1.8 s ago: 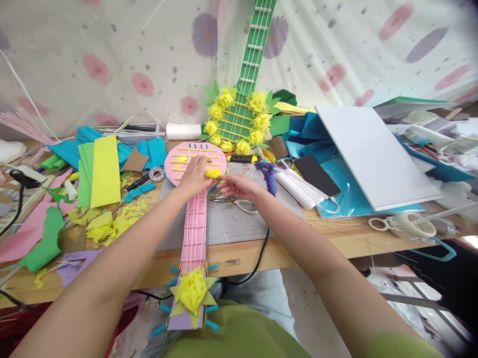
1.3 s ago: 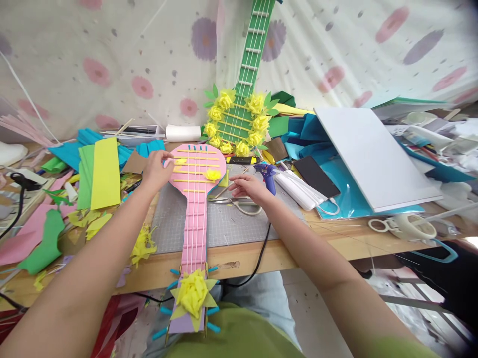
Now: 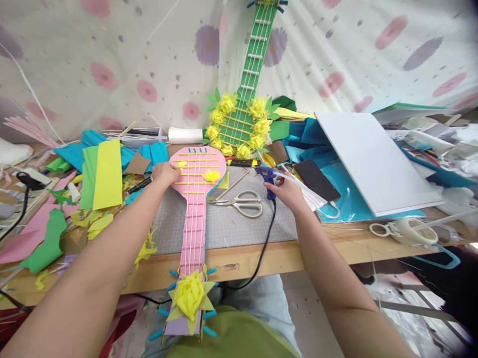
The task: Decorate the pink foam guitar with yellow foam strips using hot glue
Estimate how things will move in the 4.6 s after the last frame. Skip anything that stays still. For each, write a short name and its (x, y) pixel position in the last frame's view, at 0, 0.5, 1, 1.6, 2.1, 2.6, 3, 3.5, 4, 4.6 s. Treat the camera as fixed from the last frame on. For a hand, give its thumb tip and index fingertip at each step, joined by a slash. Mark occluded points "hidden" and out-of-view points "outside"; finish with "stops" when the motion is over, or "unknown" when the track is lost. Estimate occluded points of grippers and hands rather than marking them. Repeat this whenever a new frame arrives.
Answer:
blue hot glue gun: (268, 175) (267, 174) (237, 169) (231, 172) (233, 168) (267, 171) stops
small yellow petal: (180, 166) (190, 174) (201, 178) (202, 176) (202, 178) (206, 173) (211, 172) (217, 171) (224, 170) hidden
left hand: (179, 173)/(175, 172) (192, 174)/(188, 169) (201, 175)/(195, 171) (203, 175)/(196, 170) (201, 177)/(196, 170) (204, 173)/(198, 162) (211, 173)/(213, 150) (221, 178)/(231, 156) (222, 174)/(225, 152) (218, 165)/(221, 161)
right hand: (265, 183)/(275, 182) (260, 178)/(264, 182) (227, 176)/(234, 185) (222, 177)/(231, 184) (224, 174)/(233, 184) (260, 175)/(264, 180) (263, 193)/(274, 190) (229, 180)/(228, 169) (227, 173)/(231, 167) (236, 169)/(235, 169)

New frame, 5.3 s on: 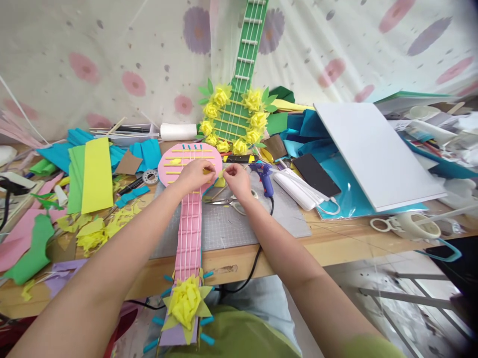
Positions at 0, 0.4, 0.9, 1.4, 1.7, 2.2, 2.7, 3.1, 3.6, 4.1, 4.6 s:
pink foam guitar: (191, 206) (191, 206) (191, 206) (191, 206) (191, 206) (191, 206) (192, 206) (190, 208) (163, 207) (151, 195) (148, 193)
left hand: (212, 175)/(214, 176) (212, 174)/(213, 175) (213, 174)/(213, 175) (210, 173)/(212, 173) (209, 172)/(210, 173) (187, 167)/(188, 167) (179, 175)/(166, 167) (171, 168)/(158, 166) (168, 162)/(166, 165) (168, 153)/(169, 154) (158, 149)/(158, 146)
right hand: (225, 173)/(226, 174) (219, 176)/(220, 177) (218, 176)/(220, 176) (218, 179)/(218, 174) (218, 181)/(218, 173) (215, 181)/(217, 171) (226, 184)/(227, 171) (220, 184)/(220, 171) (209, 192)/(215, 185) (202, 206)/(207, 201) (211, 188)/(213, 192)

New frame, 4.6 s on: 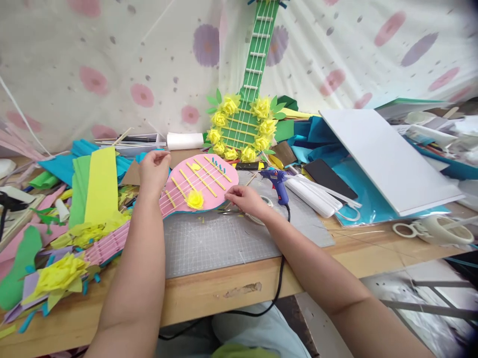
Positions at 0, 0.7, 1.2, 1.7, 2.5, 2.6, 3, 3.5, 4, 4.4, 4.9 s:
small yellow petal: (195, 166) (195, 166) (193, 167) (192, 168) (214, 187) stops
left hand: (169, 157)/(170, 155) (176, 158)/(175, 163) (164, 157)/(162, 158) (161, 156)/(160, 157) (192, 165)/(191, 164) (193, 166)/(193, 165) (197, 167)/(196, 166) (206, 170)/(211, 169) (215, 169)/(213, 172) (213, 175)/(207, 163) (206, 167)/(205, 169)
right hand: (226, 197)/(227, 201) (227, 178)/(224, 177) (198, 167)/(192, 165) (200, 167)/(192, 166) (221, 184)/(217, 180) (221, 183)/(217, 180) (219, 179)/(214, 176) (210, 172)/(211, 168) (210, 174)/(210, 169) (212, 173)/(216, 162) (213, 167)/(219, 164)

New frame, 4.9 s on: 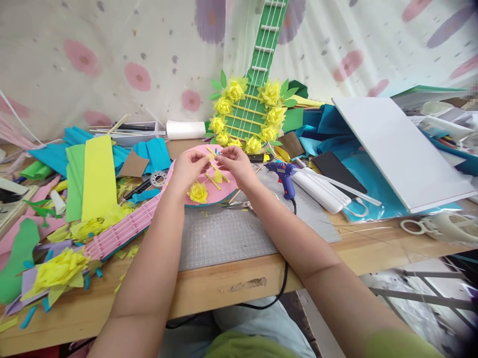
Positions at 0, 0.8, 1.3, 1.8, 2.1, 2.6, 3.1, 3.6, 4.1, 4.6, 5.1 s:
blue hot glue gun: (283, 171) (282, 171) (233, 171) (226, 180) (226, 180) (226, 179) (238, 171) (273, 156) (270, 157) stops
small yellow petal: (212, 157) (183, 176) (183, 175) (189, 177) (190, 176) (190, 177) (189, 178) (181, 182) (189, 189) (184, 185) (189, 192)
left hand: (209, 158)/(207, 160) (183, 176)/(180, 176) (183, 177)/(181, 176) (187, 178)/(186, 179) (188, 179)/(186, 179) (189, 179)/(187, 180) (187, 177)/(185, 177) (179, 182)/(177, 181) (193, 193)/(187, 190) (187, 189)/(182, 185) (193, 196)/(187, 194)
right hand: (216, 158)/(223, 154) (274, 175)/(280, 183) (223, 177)/(227, 185) (217, 186)/(219, 188) (217, 187)/(217, 183) (217, 186)/(217, 181) (227, 176)/(231, 184) (267, 157)/(264, 168) stops

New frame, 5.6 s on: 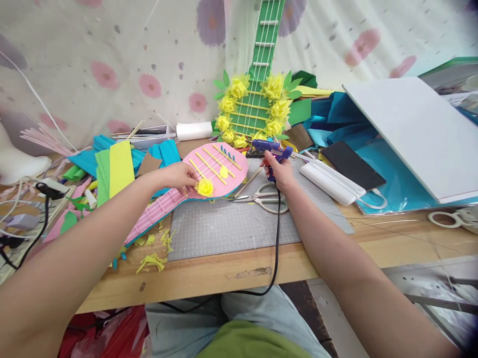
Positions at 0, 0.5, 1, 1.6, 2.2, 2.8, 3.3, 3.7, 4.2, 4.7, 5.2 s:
blue hot glue gun: (273, 150) (273, 150) (275, 148) (279, 148) (278, 147) (248, 170) (244, 173) (246, 172) (260, 160) (284, 150) (274, 159)
small yellow petal: hidden hidden hidden (222, 170) (220, 163) (210, 167) (213, 168) (214, 167) (211, 166) (190, 168) (192, 172)
left hand: (203, 190)/(198, 187) (204, 171)/(196, 183) (194, 164)/(190, 167) (222, 171)/(222, 168) (218, 161)/(216, 161) (209, 168)/(204, 164) (211, 167)/(205, 166) (213, 168)/(205, 166) (211, 167)/(207, 164) (191, 165)/(189, 163) (193, 171)/(181, 165)
right hand: (266, 150)/(266, 161) (266, 150)/(266, 161) (269, 148)/(268, 160) (270, 147)/(270, 160) (271, 146)/(268, 160) (240, 177)/(242, 182) (236, 182)/(238, 182) (237, 180)/(237, 178) (250, 166)/(255, 174) (275, 152)/(273, 163) (265, 163)/(272, 169)

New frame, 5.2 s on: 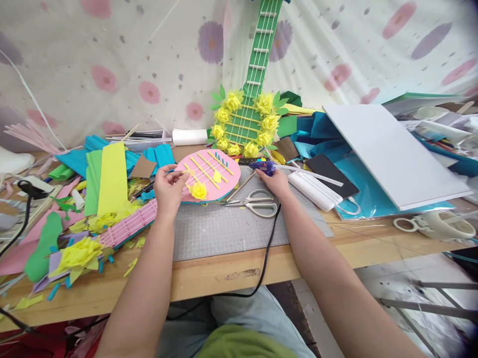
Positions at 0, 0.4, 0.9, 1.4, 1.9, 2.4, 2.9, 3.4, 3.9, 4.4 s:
small yellow petal: (187, 175) (196, 180) (197, 182) hidden hidden hidden hidden hidden hidden hidden
small yellow petal: (217, 177) (217, 177) (217, 176) (217, 176) (214, 178) (207, 187) (205, 188) (204, 188) (202, 191) (201, 191)
left hand: (189, 174)/(177, 168) (197, 180)/(186, 170) (201, 182)/(193, 168) (213, 192)/(211, 181) (204, 189)/(205, 190) (201, 190)/(201, 188) stops
right hand: (256, 170)/(262, 177) (252, 189)/(262, 187) (206, 177)/(201, 178) (222, 173)/(222, 173) (218, 181)/(217, 180) (213, 185)/(212, 185) (210, 186)/(210, 186) (208, 185)/(209, 185) (208, 189)/(203, 184) (207, 190)/(201, 181)

